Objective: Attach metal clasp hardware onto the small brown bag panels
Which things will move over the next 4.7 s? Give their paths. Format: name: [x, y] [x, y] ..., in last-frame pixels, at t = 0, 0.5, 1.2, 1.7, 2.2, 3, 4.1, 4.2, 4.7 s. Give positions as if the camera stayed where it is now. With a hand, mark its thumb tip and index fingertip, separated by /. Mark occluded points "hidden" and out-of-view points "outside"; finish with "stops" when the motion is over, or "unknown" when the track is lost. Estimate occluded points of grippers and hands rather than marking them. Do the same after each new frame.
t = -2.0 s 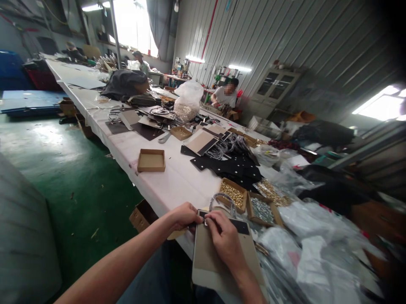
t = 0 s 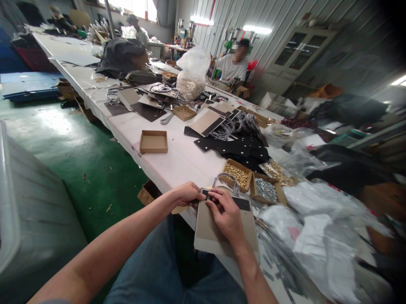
brown bag panel with handle: [223, 226] [223, 227] [225, 228] [227, 230] [229, 226] [232, 229] [222, 215] [215, 217] [209, 220]
small metal clasp plate: hidden hidden hidden hidden hidden outside [283, 238] [276, 223] hidden
left hand: [207, 199]/[202, 199] [208, 200]/[201, 200] [211, 202]/[202, 202] [210, 200]/[201, 199] [211, 200]/[203, 202] [216, 201]/[205, 204] [205, 188]/[196, 192] [200, 190]/[191, 194] [193, 193]/[182, 195]
right hand: [211, 200]/[208, 195] [210, 200]/[207, 193] [212, 200]/[209, 196] [212, 201]/[209, 195] [235, 201]/[233, 193] outside [292, 244]/[288, 237] [279, 228]/[278, 219] [232, 206]/[228, 194]

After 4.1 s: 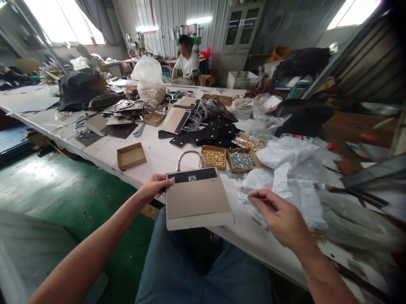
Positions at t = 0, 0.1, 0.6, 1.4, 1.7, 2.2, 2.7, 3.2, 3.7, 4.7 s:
brown bag panel with handle: [197, 198] [193, 202] [190, 206] [193, 208] stops
small metal clasp plate: [247, 197] [239, 186] hidden hidden hidden hidden hidden [214, 183] [208, 185] [206, 186]
left hand: [175, 180]/[172, 187] [172, 184]/[169, 191] [171, 189]/[163, 195] [175, 188]/[170, 193] [174, 191]/[170, 196] stops
right hand: [253, 198]/[252, 194] [240, 189]/[240, 182] [205, 187]/[198, 178] [210, 188]/[206, 185] [209, 189]/[204, 186] [209, 188]/[205, 185] [210, 189]/[205, 186] [214, 181]/[213, 174] [207, 186]/[208, 185] [209, 188]/[205, 185]

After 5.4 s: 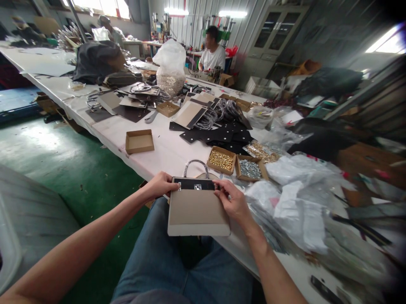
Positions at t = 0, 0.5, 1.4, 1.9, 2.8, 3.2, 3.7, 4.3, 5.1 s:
brown bag panel with handle: [198, 206] [196, 206] [197, 207] [197, 208] [198, 208] [199, 208] [198, 208] [200, 210] [207, 216]
left hand: [182, 187]/[175, 191] [183, 185]/[176, 190] [183, 186]/[176, 191] [183, 188]/[176, 193] [182, 189]/[175, 193] [182, 189]/[176, 194] [182, 189]/[176, 193] [184, 189]/[175, 193] [188, 194]/[180, 200]
right hand: [218, 190]/[214, 182] [220, 193]/[215, 183] [218, 193]/[215, 185] [219, 194]/[216, 188] [220, 195]/[219, 190] [221, 196]/[218, 195] [220, 198]/[215, 190] [219, 195]/[217, 199] [322, 263]/[319, 255]

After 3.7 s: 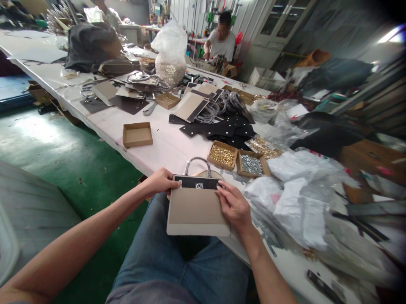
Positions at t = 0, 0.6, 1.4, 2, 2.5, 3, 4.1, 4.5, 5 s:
brown bag panel with handle: [198, 204] [200, 207] [207, 213] [214, 208] [223, 205] [223, 209] [215, 207] [218, 207] [221, 207]
black-handled metal tool: [324, 287] [324, 287] [324, 287] [305, 257] [283, 222] [214, 186] [199, 188] [200, 190] [201, 192]
small metal clasp plate: [219, 187] [219, 186] [224, 186] [225, 180] [233, 177] hidden hidden hidden hidden
left hand: [182, 185]/[175, 189] [184, 185]/[174, 189] [188, 190]/[180, 196] [194, 190]/[187, 196] [205, 188]/[201, 194] [204, 190]/[198, 195] [198, 195]/[192, 198] [198, 196]/[195, 199] [201, 197]/[195, 199]
right hand: [220, 195]/[216, 187] [220, 192]/[218, 195] [324, 262]/[320, 253] unknown

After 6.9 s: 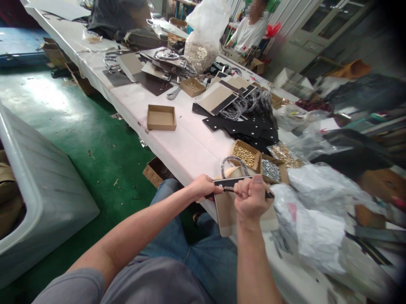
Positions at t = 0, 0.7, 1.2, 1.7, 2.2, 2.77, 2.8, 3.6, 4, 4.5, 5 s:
black-handled metal tool: [250, 192] [247, 193] [250, 198] [247, 200] [244, 200] [242, 189] [241, 188] [245, 188] [235, 182] [235, 179] [225, 175]
right hand: [259, 176]/[251, 195] [247, 175]/[243, 195] [281, 194]/[260, 207] [285, 202]/[259, 213] [281, 202]/[255, 211] [249, 172]/[240, 192] [247, 171]/[239, 191] [254, 168]/[248, 190] [236, 162]/[233, 183] [241, 148]/[245, 169] [222, 144]/[232, 161]

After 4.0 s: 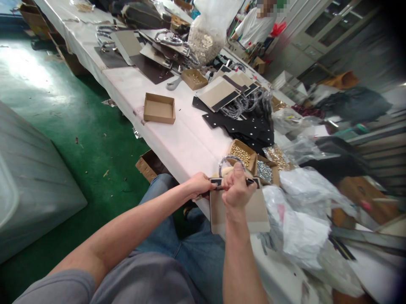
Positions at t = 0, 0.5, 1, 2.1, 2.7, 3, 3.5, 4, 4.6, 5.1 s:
black-handled metal tool: [237, 184] [236, 180] [225, 175] [255, 190] [243, 190] [237, 188] [245, 183] [235, 184] [236, 187] [242, 187]
left hand: [218, 187]/[214, 189] [218, 187]/[213, 190] [217, 187]/[214, 190] [222, 188]/[214, 189] [221, 188]/[215, 190] [218, 187]/[213, 189] [217, 185]/[212, 185] [215, 187]/[213, 188] [215, 186]/[213, 188] [219, 179]/[215, 183]
right hand: [240, 164]/[234, 185] [246, 149]/[247, 171] [226, 142]/[233, 161] [269, 172]/[261, 192] [243, 173]/[238, 193] [234, 171]/[231, 190] [259, 168]/[250, 189] [239, 167]/[235, 187] [239, 169]/[234, 188] [255, 171]/[246, 192]

